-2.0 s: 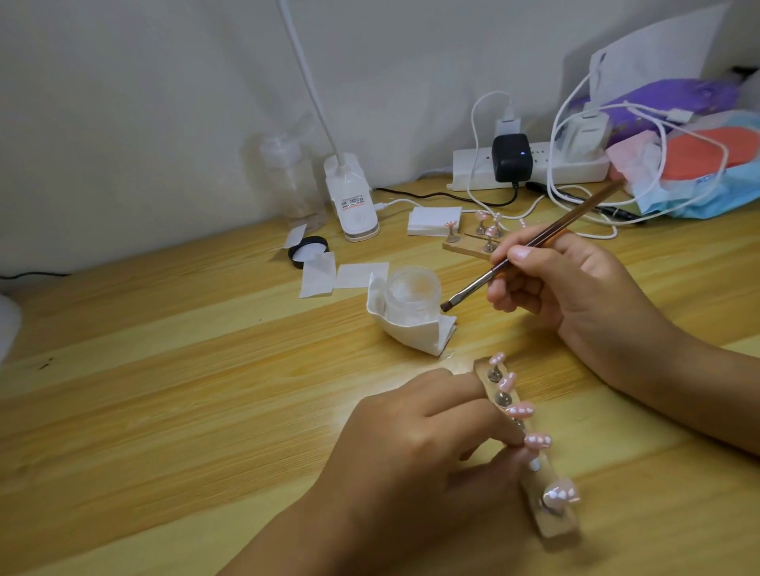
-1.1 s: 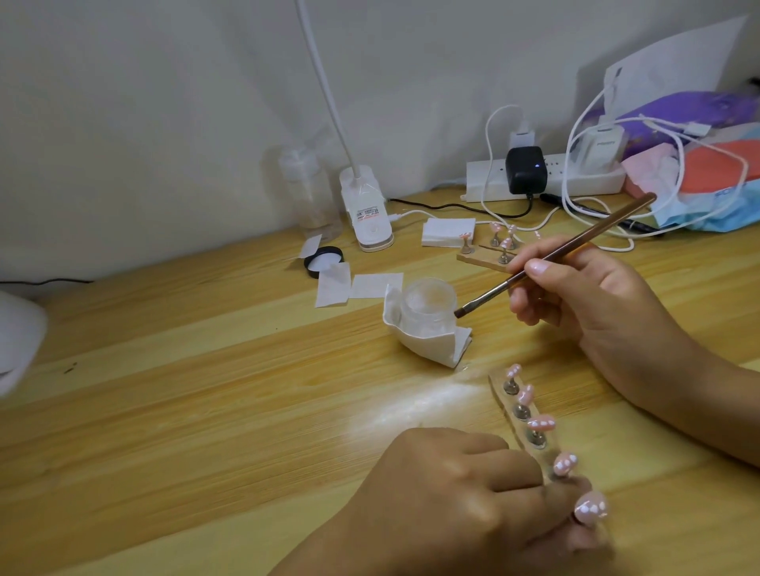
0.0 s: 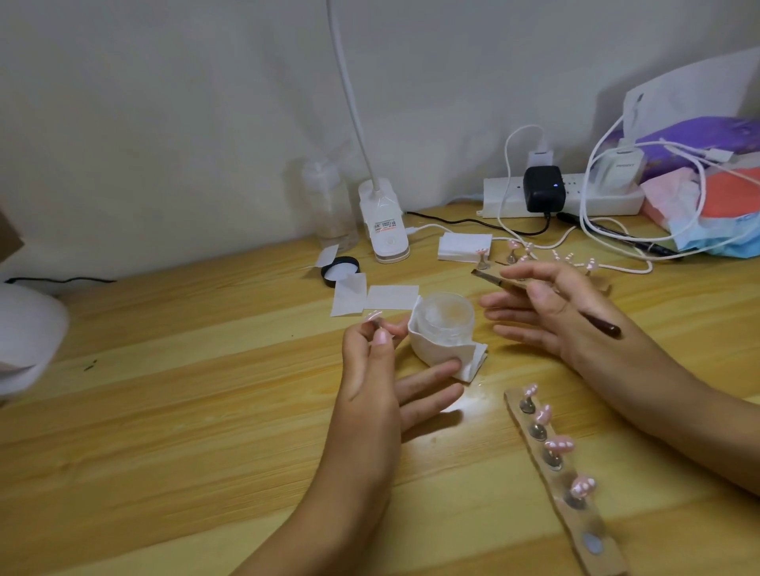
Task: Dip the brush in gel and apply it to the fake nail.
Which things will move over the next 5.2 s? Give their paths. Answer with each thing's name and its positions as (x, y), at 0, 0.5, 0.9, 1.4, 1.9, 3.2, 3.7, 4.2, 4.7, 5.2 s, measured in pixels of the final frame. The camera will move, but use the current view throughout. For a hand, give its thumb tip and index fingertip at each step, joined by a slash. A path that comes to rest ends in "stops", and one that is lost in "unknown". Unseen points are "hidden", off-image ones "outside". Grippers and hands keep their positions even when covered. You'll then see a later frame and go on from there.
nail brush with brown handle: (546, 300) (530, 318) (551, 299) (589, 312) (541, 342) (557, 321) (554, 326) (544, 333) (553, 329) (553, 327)
clear gel jar with white paper wrap: (444, 327) (440, 330) (449, 331) (453, 331) (461, 335) (457, 329) (467, 331) stops
large pink dotted fake nail on metal stand: (375, 318) (387, 314) (399, 312) (406, 316) (420, 322) (418, 320) (427, 324) stops
left hand: (380, 320)/(414, 330) (394, 319)/(416, 325) (411, 322)/(430, 331) (416, 326)/(435, 339) (428, 331)/(457, 335) (429, 335)/(454, 340) (436, 338)/(461, 341) (432, 341)/(453, 340) (431, 341)/(452, 336) (432, 339)/(455, 346)
right hand: (534, 286)/(499, 275) (510, 307)/(482, 302) (546, 278)/(516, 256) (546, 318)/(511, 318) (507, 342)/(477, 347) (522, 318)/(492, 330) (518, 322)/(490, 338) (511, 328)/(484, 345) (517, 323)/(492, 343) (518, 322)/(491, 342)

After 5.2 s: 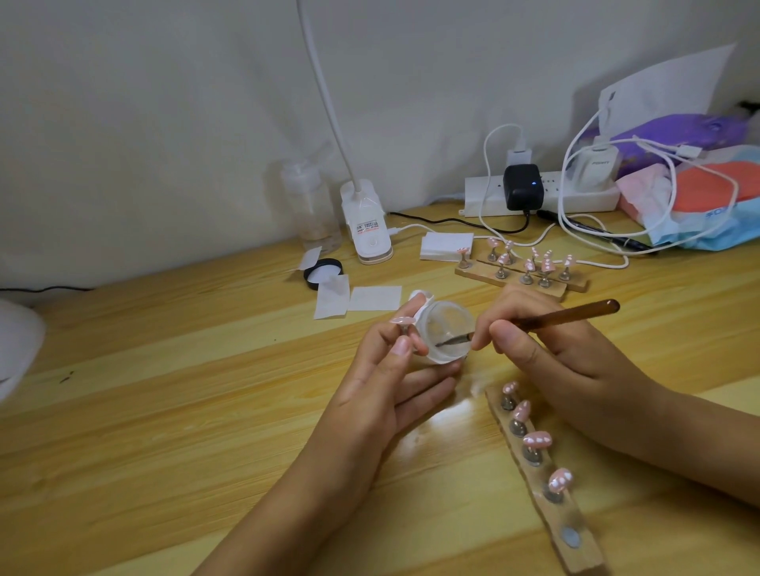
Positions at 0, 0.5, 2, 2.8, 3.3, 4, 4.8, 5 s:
nail brush with brown handle: (528, 324) (529, 323) (567, 339) (561, 274) (554, 288) (560, 283) (548, 296) (546, 302)
clear gel jar with white paper wrap: (444, 330) (444, 331) (418, 325) stops
large pink dotted fake nail on metal stand: (403, 323) (404, 324) (367, 312) (390, 325) (448, 354) (443, 353) stops
left hand: (410, 340)/(433, 346) (412, 340)/(439, 341) (389, 321)/(397, 329) (401, 337)/(418, 336) (447, 370)/(459, 363) (449, 366)/(454, 355) (444, 364)/(455, 361) (442, 366)/(451, 359)
right hand: (495, 320)/(470, 340) (497, 324)/(469, 334) (528, 338)/(506, 353) (541, 272)/(529, 280) (542, 287)/(527, 293) (543, 279)/(523, 287) (524, 290)/(514, 310) (523, 298)/(516, 319)

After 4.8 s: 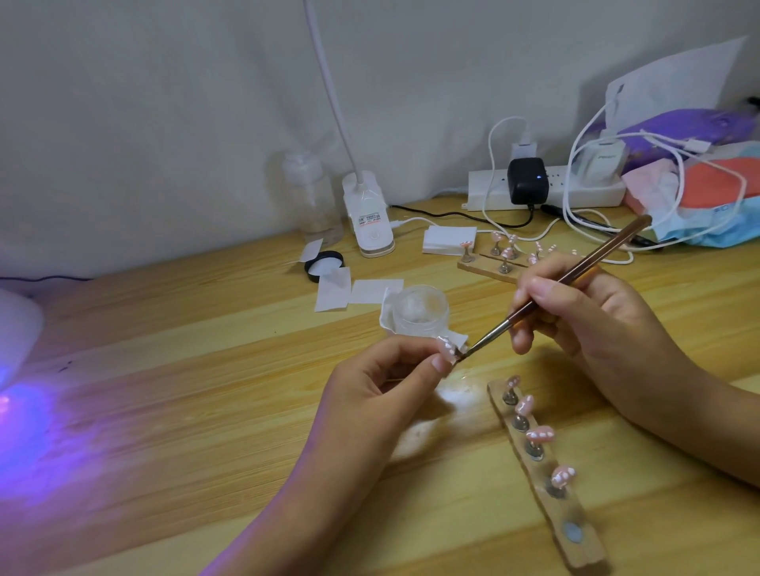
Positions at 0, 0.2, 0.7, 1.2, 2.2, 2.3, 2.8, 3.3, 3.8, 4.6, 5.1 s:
nail brush with brown handle: (555, 290) (552, 296) (567, 292) (573, 285) (549, 283) (551, 280) (547, 286) (544, 289) (547, 284) (562, 270) (549, 282)
large pink dotted fake nail on metal stand: (448, 348) (444, 343) (437, 345) (439, 346) (455, 359) (456, 359) (461, 366) (459, 358) (457, 357) (458, 356) (459, 365)
left hand: (447, 357)/(458, 354) (445, 359)/(454, 353) (453, 364)/(449, 363) (458, 362)/(446, 365) (451, 369)/(456, 367) (453, 370)/(458, 367) stops
right hand: (529, 283)/(520, 304) (528, 292)/(521, 312) (547, 298)/(517, 300) (529, 293)/(502, 291) (520, 293)/(518, 296) (519, 289)/(512, 294) (518, 298)/(512, 302) (520, 299)/(515, 305) (522, 293)/(513, 301) (528, 282)/(517, 287) (519, 293)/(510, 299)

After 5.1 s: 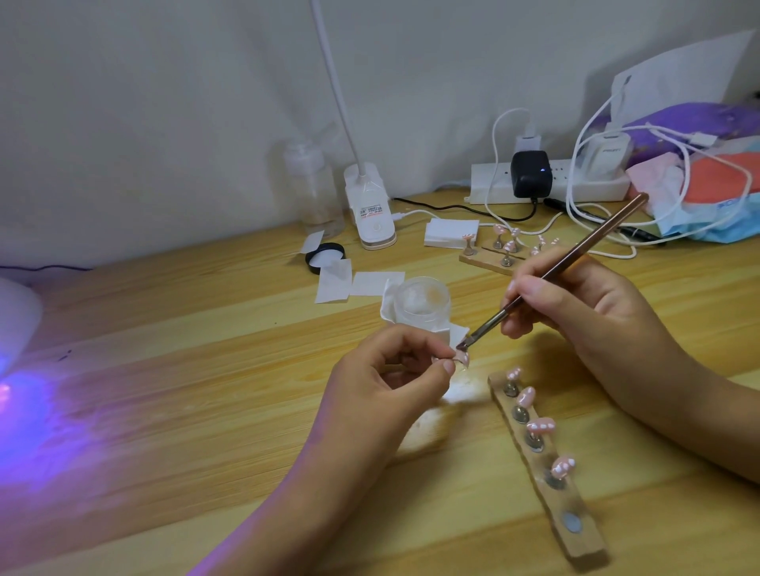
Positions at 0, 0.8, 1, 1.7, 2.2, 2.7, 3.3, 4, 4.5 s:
large pink dotted fake nail on metal stand: (461, 356) (458, 353) (459, 346) (449, 341) (446, 340) (444, 341) (447, 338) (445, 336) (453, 341)
left hand: (454, 364)/(460, 364) (451, 362)/(455, 359) (452, 359)/(454, 358) (449, 358)/(453, 357) stops
right hand: (522, 284)/(512, 290) (516, 288)/(515, 295) (525, 271)/(516, 276) (521, 278)/(508, 284) (539, 293)/(526, 283) (529, 303)/(517, 300) (539, 304)/(522, 298) (528, 296)/(514, 293) (528, 272)/(510, 290)

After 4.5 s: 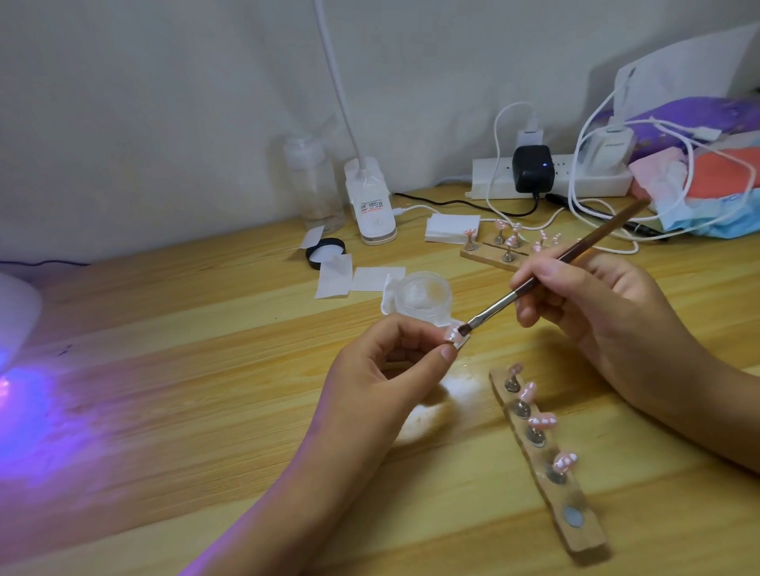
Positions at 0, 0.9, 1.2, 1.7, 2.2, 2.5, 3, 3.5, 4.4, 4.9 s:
right hand: (531, 266)/(513, 284) (519, 266)/(508, 286) (527, 268)/(511, 286) (521, 268)/(505, 290) (528, 266)/(506, 286) (527, 270)/(508, 289) (529, 258)/(508, 278) (532, 260)/(507, 277) (524, 256)/(511, 272) (538, 294)/(517, 296)

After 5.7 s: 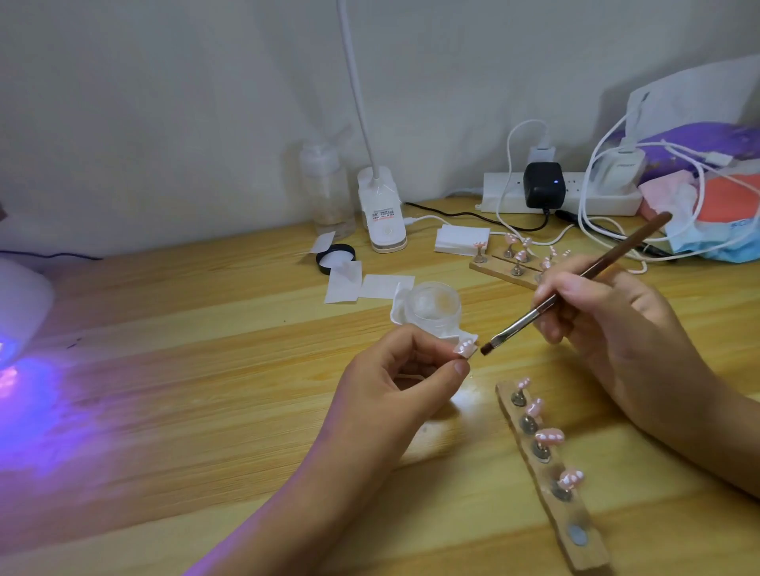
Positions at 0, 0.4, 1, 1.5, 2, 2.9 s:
nail brush with brown handle: (576, 283) (554, 289) (556, 283) (555, 283) (591, 273) (568, 304)
large pink dotted fake nail on metal stand: (465, 348) (465, 349) (464, 349) (462, 347) (588, 501) (588, 542)
left hand: (468, 365)/(468, 366) (468, 369)/(465, 370) (468, 370)/(465, 370) (468, 369)/(464, 366) (585, 481)/(576, 469) (486, 400)/(472, 408)
right hand: (559, 283)/(540, 298) (533, 286)/(520, 309) (545, 280)/(520, 298) (538, 280)/(521, 300) (552, 278)/(527, 272) (591, 332)/(541, 304)

